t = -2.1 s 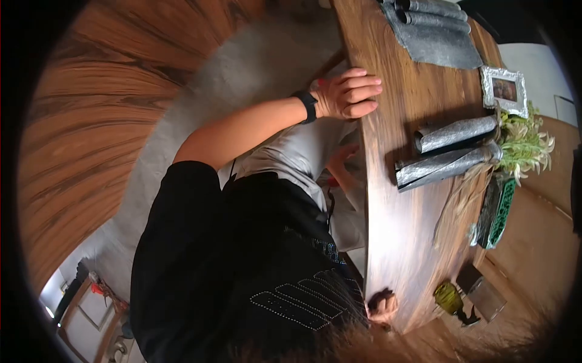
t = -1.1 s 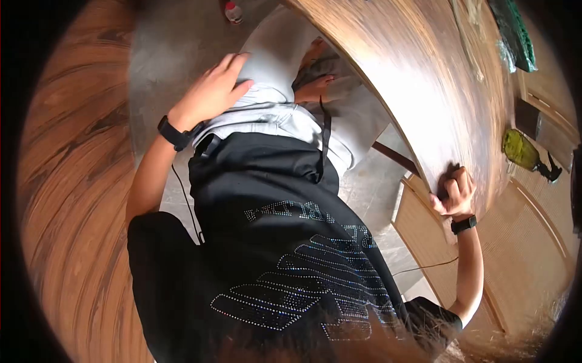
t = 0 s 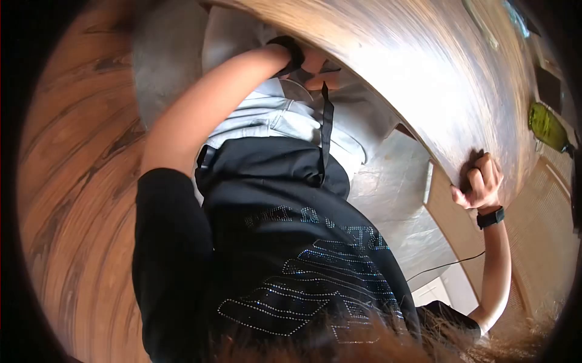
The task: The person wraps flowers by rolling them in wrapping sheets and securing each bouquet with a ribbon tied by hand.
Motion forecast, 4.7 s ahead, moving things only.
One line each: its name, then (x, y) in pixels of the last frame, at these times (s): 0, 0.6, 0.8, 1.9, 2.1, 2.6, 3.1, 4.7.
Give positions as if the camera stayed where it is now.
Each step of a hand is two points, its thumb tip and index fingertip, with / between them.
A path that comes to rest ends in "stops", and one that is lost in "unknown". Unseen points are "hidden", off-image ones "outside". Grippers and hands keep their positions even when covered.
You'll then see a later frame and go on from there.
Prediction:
left hand: (317, 64)/(312, 61) (359, 59)/(354, 58) (395, 37)/(389, 36) (498, 22)/(492, 20) unknown
right hand: (451, 184)/(474, 178) (455, 182)/(476, 180) (457, 179)/(474, 182) (470, 181)/(485, 182) (463, 191)/(480, 183) (490, 170)/(500, 172) (516, 122)/(519, 115) (389, 290)/(390, 286)

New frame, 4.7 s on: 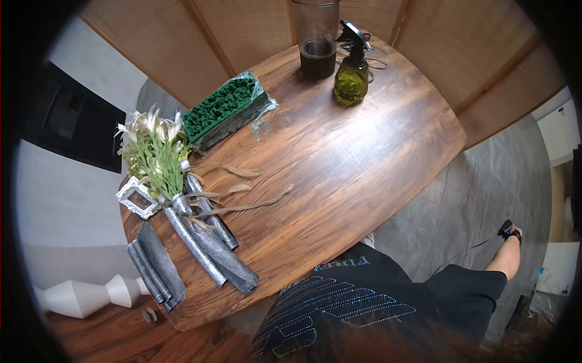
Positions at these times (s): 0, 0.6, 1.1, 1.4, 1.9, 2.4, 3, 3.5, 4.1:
left hand: (190, 49)/(199, 51) (147, 50)/(159, 51) (117, 61)/(129, 61) (93, 71)/(104, 70) (53, 91)/(62, 88) unknown
right hand: (513, 225)/(511, 222) (525, 233)/(523, 230) (522, 236)/(520, 234) (518, 233)/(516, 233) (506, 234)/(504, 235) (486, 219)/(483, 222) (323, 106)/(326, 118) (227, 155)/(238, 165) (263, 178)/(284, 185)

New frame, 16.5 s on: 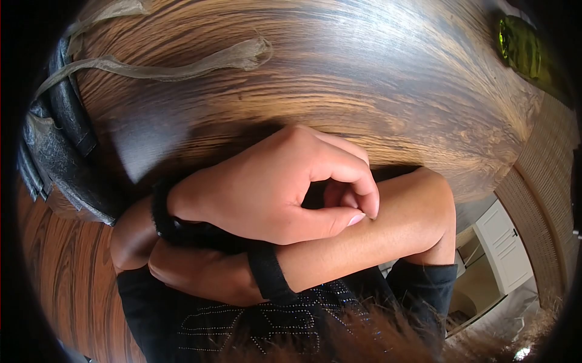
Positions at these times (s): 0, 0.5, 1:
left hand: (352, 220)/(364, 217) (333, 276)/(319, 246) (325, 291)/(327, 257)

